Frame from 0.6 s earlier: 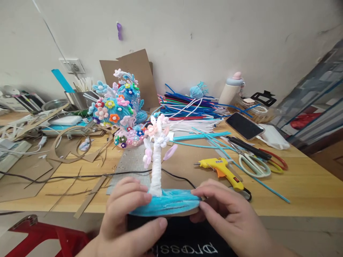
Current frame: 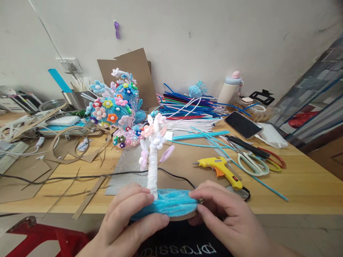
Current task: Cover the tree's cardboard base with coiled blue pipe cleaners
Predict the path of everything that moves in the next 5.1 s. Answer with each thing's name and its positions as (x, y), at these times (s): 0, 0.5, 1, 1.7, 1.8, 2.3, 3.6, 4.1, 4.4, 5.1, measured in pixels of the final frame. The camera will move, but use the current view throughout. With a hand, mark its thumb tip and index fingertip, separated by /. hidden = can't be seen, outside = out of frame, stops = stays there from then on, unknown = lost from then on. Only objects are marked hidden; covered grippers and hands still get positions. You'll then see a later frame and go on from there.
pipe cleaner flower tree with blue base: (154, 193) (155, 192) (155, 193) (154, 193) (154, 193) (156, 191) (165, 181) (170, 175) (172, 174) (173, 172)
blue pipe cleaner: hidden hidden hidden hidden hidden hidden (223, 228) (218, 215) stops
left hand: outside/(164, 218) outside/(163, 230) (151, 251)/(165, 224) (148, 252)/(163, 226) (150, 250)/(165, 224) (147, 237)/(166, 221) (151, 198)/(153, 189) (131, 188)/(147, 182) (146, 189)/(149, 183) (127, 191)/(146, 179)
right hand: (197, 205)/(189, 203) (197, 207)/(187, 204) (197, 205)/(188, 203) (196, 205)/(189, 203) (197, 205)/(189, 203) (198, 203)/(191, 202) (198, 192)/(195, 194) (200, 186)/(198, 187) (201, 186)/(198, 185) (202, 184)/(199, 184)

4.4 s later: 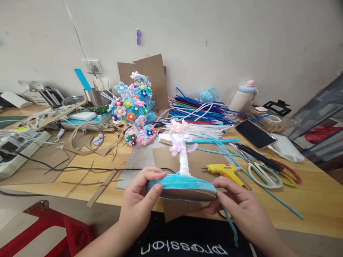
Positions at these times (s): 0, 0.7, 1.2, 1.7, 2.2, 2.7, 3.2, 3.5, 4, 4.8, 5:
left hand: (161, 183)/(164, 178) (144, 183)/(161, 174) (160, 191)/(157, 185) (156, 184)/(158, 187) (132, 188)/(138, 192) (153, 189)/(151, 194) (151, 184)/(152, 189) (151, 191)/(154, 197) (124, 178)/(130, 192) (147, 180)/(149, 176) (149, 185)/(150, 184)

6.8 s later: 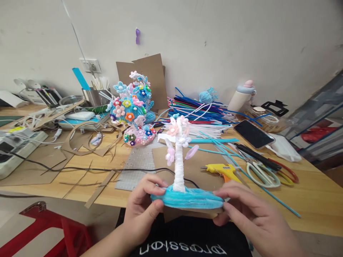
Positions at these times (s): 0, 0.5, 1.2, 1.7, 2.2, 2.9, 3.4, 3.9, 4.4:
pipe cleaner flower tree with blue base: (180, 188) (175, 188) (170, 191) (162, 190) (156, 188) (156, 183) stops
left hand: (161, 201)/(164, 195) (154, 217)/(163, 202) (161, 231)/(171, 214) (162, 209)/(171, 211) (154, 203)/(161, 200) (162, 201)/(165, 211) (166, 205)/(172, 213) (169, 211)/(173, 219) (169, 212)/(182, 217)
right hand: (220, 202)/(214, 199) (220, 202)/(212, 198) (215, 203)/(206, 198) (211, 203)/(201, 202) (200, 191)/(189, 188) (205, 194)/(195, 188) (211, 199)/(200, 191) (212, 205)/(200, 196) (213, 208)/(198, 199)

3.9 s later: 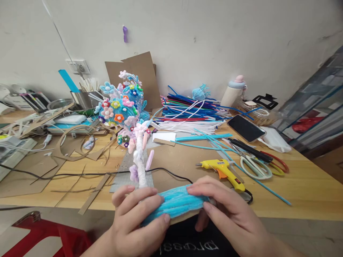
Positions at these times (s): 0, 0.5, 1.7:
left hand: (161, 213)/(165, 221) (161, 214)/(174, 218) (175, 221)/(185, 211)
right hand: (205, 203)/(191, 195) (205, 206)/(189, 199) (200, 204)/(201, 218)

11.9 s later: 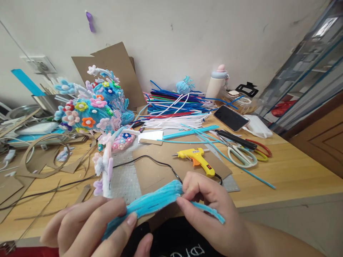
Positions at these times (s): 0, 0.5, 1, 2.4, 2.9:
pipe cleaner flower tree with blue base: (129, 200) (128, 202) (127, 207) (131, 213) (134, 213)
blue pipe cleaner: (203, 207) (200, 201) (200, 202) (212, 223) (211, 224)
right hand: (180, 198)/(192, 209) (180, 196)/(189, 202) (179, 203)/(188, 208) (186, 215)/(198, 224) (186, 216)/(197, 224)

